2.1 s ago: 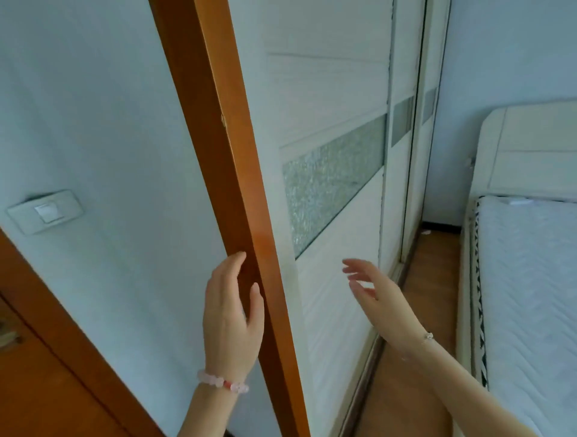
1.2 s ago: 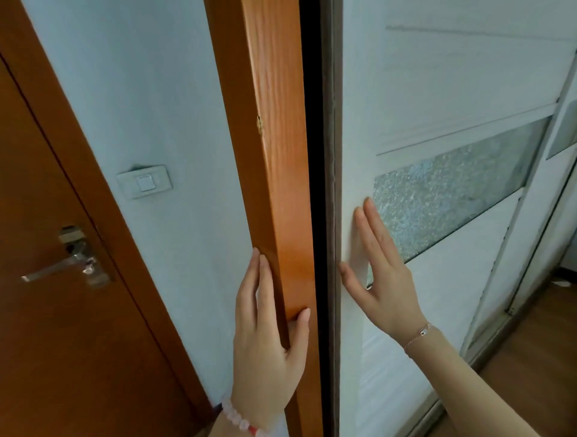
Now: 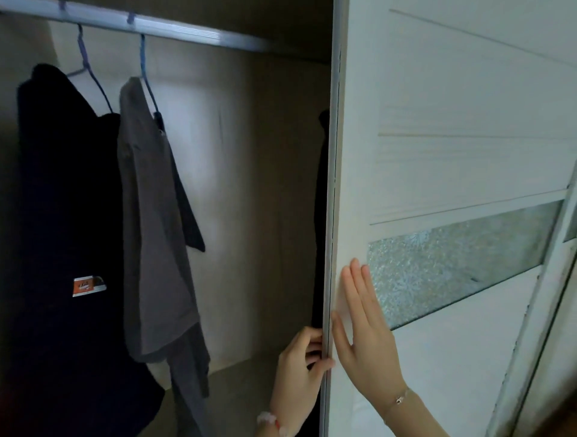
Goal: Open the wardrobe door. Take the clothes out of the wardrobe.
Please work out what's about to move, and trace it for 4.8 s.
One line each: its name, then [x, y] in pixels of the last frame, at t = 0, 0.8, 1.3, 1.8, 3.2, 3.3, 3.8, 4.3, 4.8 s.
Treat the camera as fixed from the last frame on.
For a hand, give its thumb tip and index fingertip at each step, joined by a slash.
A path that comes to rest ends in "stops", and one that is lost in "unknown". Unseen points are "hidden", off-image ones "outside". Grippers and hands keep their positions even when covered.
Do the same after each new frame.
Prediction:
white sliding wardrobe door: [451, 252] [508, 232] [539, 221] hidden hidden hidden hidden hidden hidden
navy shorts on purple hanger: [72, 252] [72, 252] [72, 252] [72, 252] [85, 174] [81, 178] [131, 297] outside hidden
grey T-shirt on blue hanger: [160, 252] [160, 252] [160, 252] [160, 252] [196, 180] [202, 184] [234, 268] [279, 394] outside
left hand: [334, 359]/[337, 342] [447, 312]/[432, 305] [461, 313]/[455, 297] [309, 221]/[312, 216] [46, 42]/[33, 57] [52, 47]/[39, 61] [97, 213]/[101, 224] outside unknown
right hand: [333, 311]/[343, 265] [434, 273]/[450, 239] [463, 265]/[469, 237] [304, 189]/[306, 164] [183, 62]/[181, 61] [190, 65]/[193, 64] [225, 190]/[222, 187] [299, 339]/[303, 344] outside

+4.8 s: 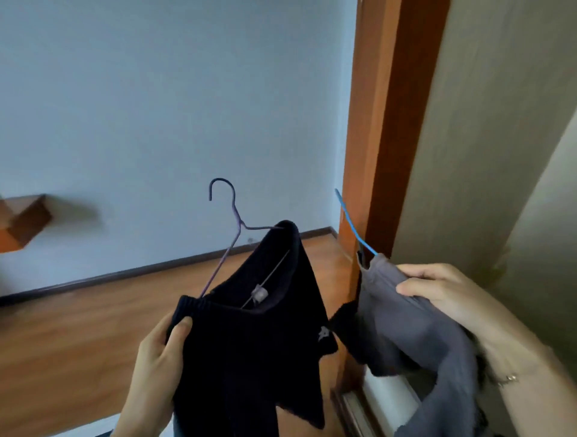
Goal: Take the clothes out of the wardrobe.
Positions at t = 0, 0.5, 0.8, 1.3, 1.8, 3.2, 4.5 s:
navy shorts on purple hanger: [248, 342] [180, 262] [159, 236] [156, 257] [108, 252] outside outside
grey T-shirt on blue hanger: [419, 347] [280, 261] [244, 227] [216, 237] [151, 227] outside outside
left hand: [190, 317]/[207, 310] [144, 232]/[157, 229] [116, 206]/[130, 203] [129, 237]/[138, 233] [59, 235]/[70, 242] outside unknown
right hand: [389, 289]/[395, 287] [268, 206]/[255, 208] [236, 173]/[224, 166] [203, 189]/[198, 185] [124, 182]/[116, 182] outside unknown

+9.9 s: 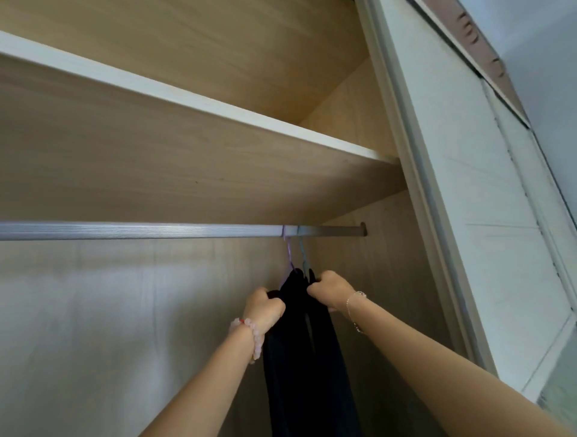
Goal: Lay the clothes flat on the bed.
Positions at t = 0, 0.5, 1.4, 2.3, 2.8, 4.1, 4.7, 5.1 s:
black drawstring pants on purple hanger: [288, 360] [276, 355] outside outside hidden hidden hidden hidden
black Li-Ning T-shirt on blue hanger: [332, 365] [337, 347] outside outside hidden hidden hidden hidden
left hand: [279, 310]/[280, 301] [264, 283]/[265, 291] [245, 426]/[253, 434] outside unknown
right hand: [310, 289]/[313, 292] [329, 261]/[331, 270] [359, 400]/[348, 411] outside unknown

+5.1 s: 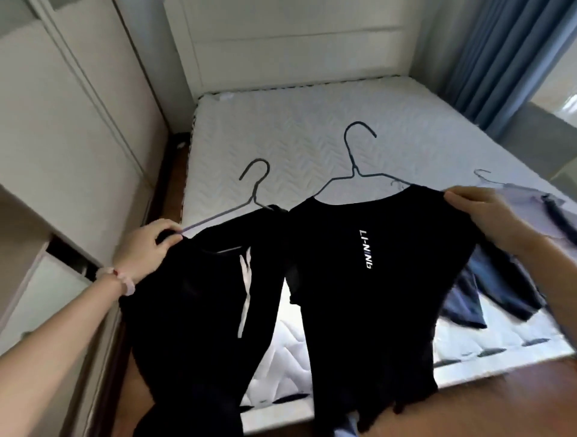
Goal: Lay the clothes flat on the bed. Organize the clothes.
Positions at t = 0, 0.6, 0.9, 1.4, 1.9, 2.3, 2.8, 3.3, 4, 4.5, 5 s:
black drawstring pants on purple hanger: [203, 320] [221, 273] [210, 284] [223, 297] [224, 307] [224, 307] [227, 308] [220, 311] [220, 309] [228, 308] [234, 306]
black Li-Ning T-shirt on blue hanger: [379, 297] [344, 268] [345, 276] [346, 279] [350, 289] stops
left hand: [184, 234]/[187, 233] [208, 205]/[211, 207] [197, 217]/[198, 219] [204, 231]/[200, 225] [194, 350]/[199, 343] outside [182, 408]/[181, 411] [116, 394]/[120, 400] [223, 379]/[206, 356] [266, 374]/[266, 364] [272, 387]/[269, 378]
right hand: [441, 191]/[433, 201] [370, 187]/[366, 191] [354, 202]/[353, 206] [325, 220]/[329, 212] [297, 308]/[290, 305] [269, 376]/[263, 374] [229, 392]/[229, 395] [231, 362]/[243, 357] [241, 341]/[242, 348] [268, 316]/[266, 311] [281, 354]/[277, 353]

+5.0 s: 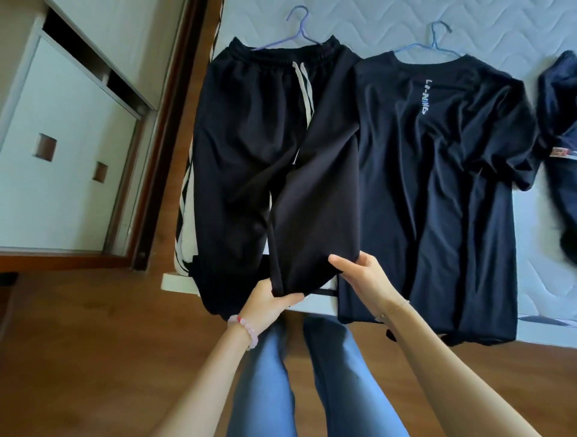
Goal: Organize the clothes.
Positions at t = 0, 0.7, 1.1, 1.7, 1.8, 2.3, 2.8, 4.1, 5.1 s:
black drawstring pants on purple hanger: [275, 171] [270, 191] [280, 194] [278, 184] [277, 186] [275, 189] [285, 193] [290, 174] [278, 190]
left hand: [305, 291]/[304, 278] [275, 347]/[286, 341] [298, 379]/[295, 359] [296, 352]/[302, 343] [291, 356]/[305, 348] [248, 345]/[261, 328] [273, 384]/[264, 365] [197, 225]/[221, 236] [140, 282]/[129, 289]
right hand: [329, 258]/[322, 252] [300, 320]/[301, 326] [315, 402]/[310, 379] [337, 359]/[316, 371] [338, 340]/[322, 340] [314, 322]/[285, 319] [384, 385]/[383, 372] [238, 271]/[230, 265] [233, 300]/[237, 293]

